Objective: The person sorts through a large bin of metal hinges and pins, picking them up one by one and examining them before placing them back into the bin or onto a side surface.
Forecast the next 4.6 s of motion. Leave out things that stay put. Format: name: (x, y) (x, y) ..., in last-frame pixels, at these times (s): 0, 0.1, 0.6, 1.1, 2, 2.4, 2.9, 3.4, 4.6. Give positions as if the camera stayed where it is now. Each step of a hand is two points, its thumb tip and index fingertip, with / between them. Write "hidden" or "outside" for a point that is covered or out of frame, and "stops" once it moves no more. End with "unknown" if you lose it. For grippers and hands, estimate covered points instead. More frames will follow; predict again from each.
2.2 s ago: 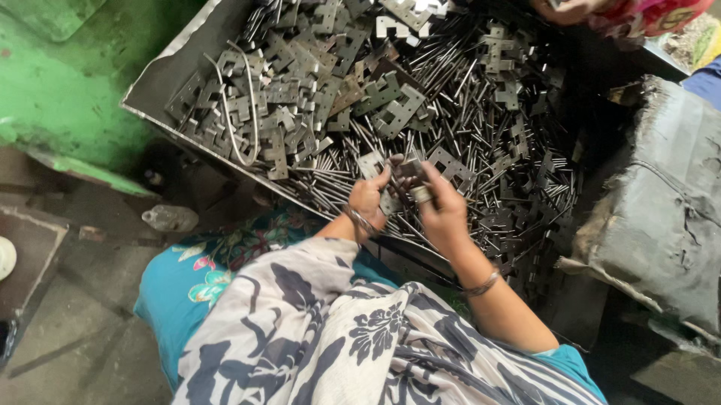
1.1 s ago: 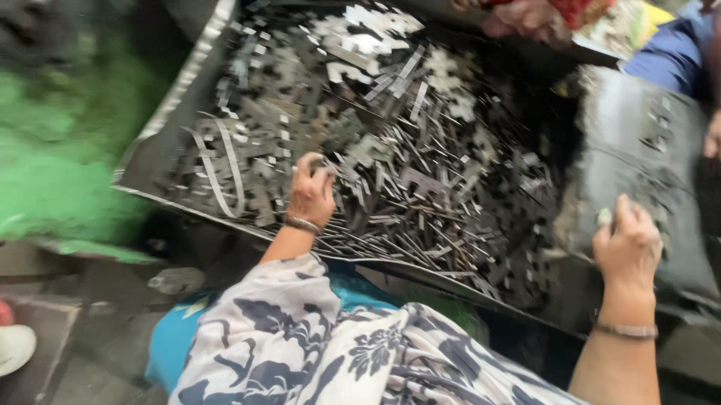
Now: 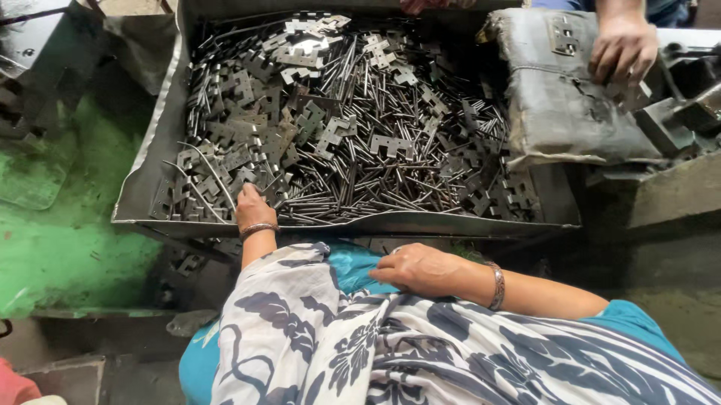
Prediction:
steel hinge leaf: (248, 182) (246, 181) (245, 184) (248, 182) (252, 184) (256, 193) (319, 159) (373, 185) (600, 136)
left hand: (263, 197)/(256, 191) (261, 196)/(254, 192) (262, 201)/(257, 196) (265, 200)/(259, 193) (266, 201)/(261, 191) (271, 191)/(264, 186) (331, 170)/(331, 155) (364, 198)/(362, 192) (347, 166)/(323, 163)
right hand: (396, 286)/(373, 274) (394, 287)/(372, 279) (398, 285)/(374, 276) (401, 282)/(384, 275) (408, 282)/(389, 273) (434, 188)/(432, 173) (439, 176)/(457, 155) (440, 209)/(441, 194) (612, 152)/(612, 129)

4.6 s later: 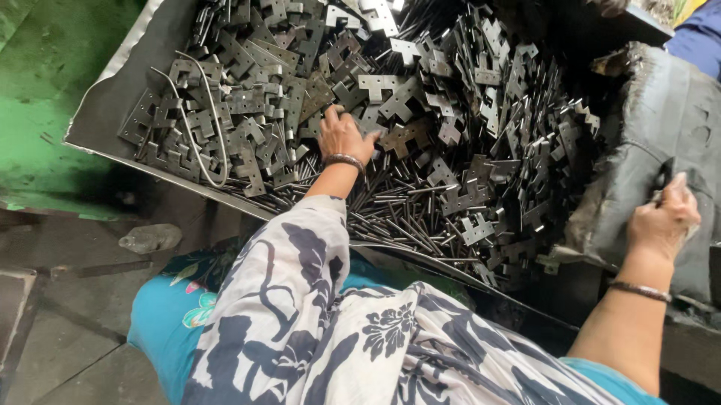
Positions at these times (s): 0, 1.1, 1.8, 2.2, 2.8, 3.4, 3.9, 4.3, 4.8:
rusty steel hinge: hidden (364, 166) (358, 178) (418, 172) (458, 172) (510, 161) (689, 149) (682, 166) (682, 166)
steel hinge: hidden hidden hidden hidden (262, 89) (263, 95) (381, 158) (374, 168) (372, 176)
left hand: (376, 134)/(351, 123) (360, 170)/(357, 166) (365, 155)/(379, 152) (396, 171)/(378, 148) (284, 122)/(278, 101) (244, 91)/(238, 59) (371, 165)/(372, 146) (368, 186)/(358, 159) (364, 180)/(353, 168)
right hand: (667, 199)/(680, 175) (440, 180)/(443, 162) (451, 187)/(452, 161) (439, 195)/(433, 171) (478, 184)/(469, 166) (516, 181)/(505, 156) (672, 184)/(706, 159) (489, 183)/(476, 154) (482, 191)/(484, 158)

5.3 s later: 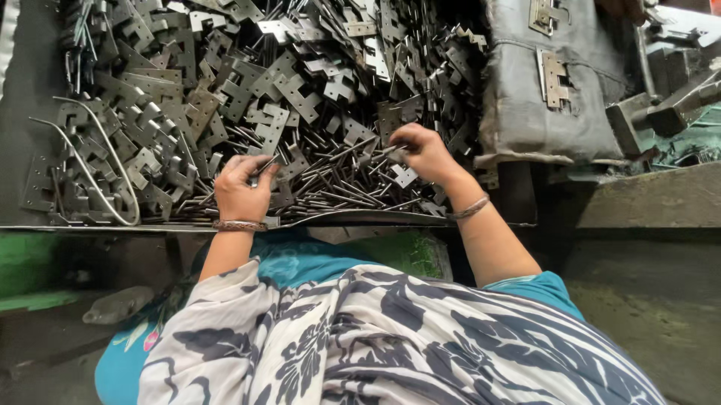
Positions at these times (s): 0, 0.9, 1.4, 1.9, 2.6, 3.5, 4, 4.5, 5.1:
steel hinge: (265, 166) (194, 205) (305, 196) (461, 112) (592, 55) (588, 90) (588, 90) hidden hidden
steel hinge: hidden hidden hidden hidden hidden (310, 172) (287, 156) (303, 194) (463, 86)
left hand: (274, 166)/(267, 159) (155, 171)/(182, 155) (277, 167)/(303, 163) (318, 174)/(291, 137) (256, 149)/(249, 145) (309, 172)/(308, 170) (289, 162)/(288, 156) (303, 173)/(318, 161) (260, 205)/(218, 188)
right hand: (398, 156)/(391, 146) (367, 154)/(336, 140) (336, 187)/(317, 167) (470, 125)/(459, 101) (593, 79)/(605, 55) (365, 127)/(369, 92) (411, 137)/(413, 122) (349, 176)/(346, 155) (468, 108)/(479, 79)

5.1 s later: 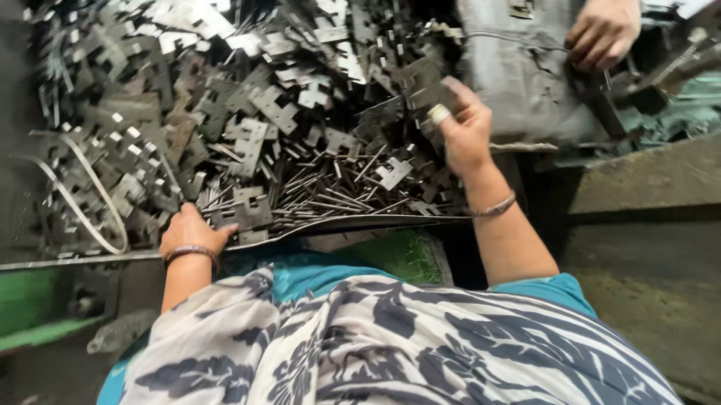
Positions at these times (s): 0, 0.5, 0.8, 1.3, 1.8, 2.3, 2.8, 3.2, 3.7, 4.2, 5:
steel hinge: (426, 90) (510, 65) (512, 82) hidden hidden hidden hidden hidden hidden hidden hidden
dark steel hinge: hidden hidden (178, 203) (177, 208) (355, 157) (378, 155) (301, 192) (502, 50) (513, 93) stops
steel hinge: (248, 209) (248, 209) (248, 209) (248, 209) (248, 209) (248, 209) (248, 209) (240, 195) (266, 181) (247, 166) (295, 171)
left hand: (237, 227)/(191, 215) (243, 222)/(194, 209) (237, 217)/(201, 203) (131, 198)/(140, 187) (341, 194)/(344, 187) (298, 156)/(307, 158) (277, 163)/(320, 170) (258, 207)/(217, 204) (266, 187)/(257, 183) (267, 177)/(260, 163) (291, 155)/(299, 153)
right hand: (434, 110)/(442, 81) (485, 90)/(494, 68) (374, 160)/(362, 131) (372, 168)/(366, 159) (365, 168)/(360, 139) (389, 162)/(388, 145) (332, 206)/(309, 177) (512, 61)/(526, 30) (374, 129)/(375, 94) (361, 139)/(353, 123) (373, 146)/(373, 116)

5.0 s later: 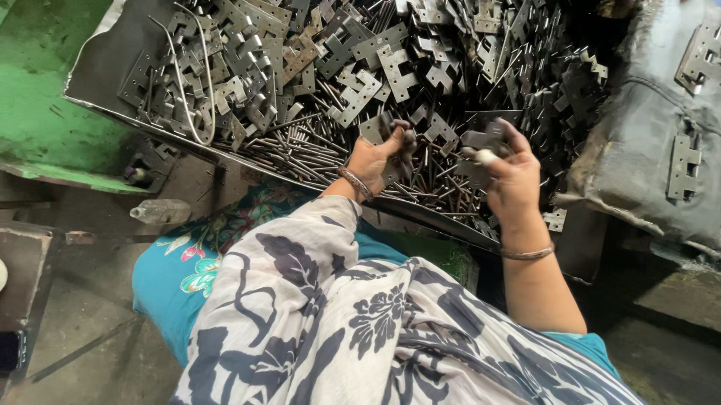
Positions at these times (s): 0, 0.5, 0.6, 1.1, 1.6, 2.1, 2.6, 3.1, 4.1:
steel hinge: (394, 146) (471, 128) (574, 112) (660, 155) (660, 155) hidden hidden hidden hidden
steel hinge: (356, 97) (356, 97) (356, 97) (381, 94) (378, 155) (316, 128) (383, 162) (596, 122) (668, 153)
steel hinge: hidden hidden hidden hidden (361, 82) (361, 82) (361, 82) (362, 90) (355, 138)
left hand: (403, 130)/(410, 132) (415, 156)/(407, 127) (362, 144)/(353, 106) (363, 105)/(362, 96) (357, 146)/(352, 138) (315, 137)/(323, 95) (361, 125)/(389, 136) (377, 126)/(371, 83) (341, 148)/(343, 139)
right hand: (486, 154)/(499, 125) (477, 147)/(477, 125) (569, 128)/(576, 106) (519, 138)/(529, 115) (503, 134)/(500, 119) (463, 171)/(442, 160) (392, 179)/(393, 151) (600, 144)/(605, 133) (392, 95)/(395, 58)

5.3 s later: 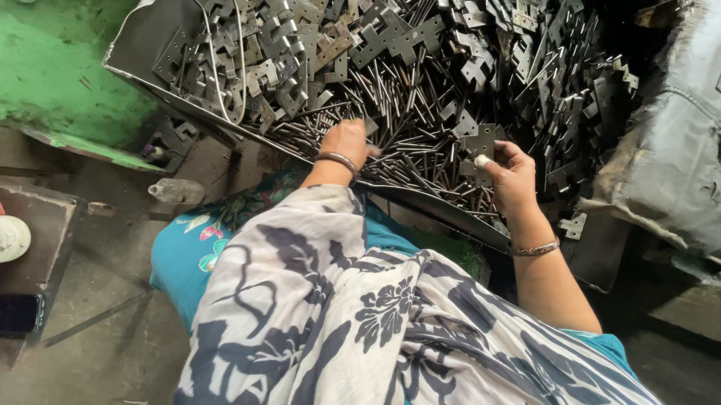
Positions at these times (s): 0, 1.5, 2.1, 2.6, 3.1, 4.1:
steel hinge: (479, 149) outside (719, 178) (719, 178) (719, 178) hidden
steel hinge leaf: hidden (468, 135) (426, 144) (360, 106) (342, 140) hidden
left hand: (375, 144)/(356, 130) (461, 126)/(443, 122) (393, 158)/(403, 131) (379, 128)/(385, 91) (346, 119)/(353, 115) (280, 102)/(244, 73)
right hand: (479, 160)/(482, 145) (667, 159)/(671, 143) (524, 143)/(528, 129) (502, 138)/(492, 110) (480, 146)/(483, 124) unknown

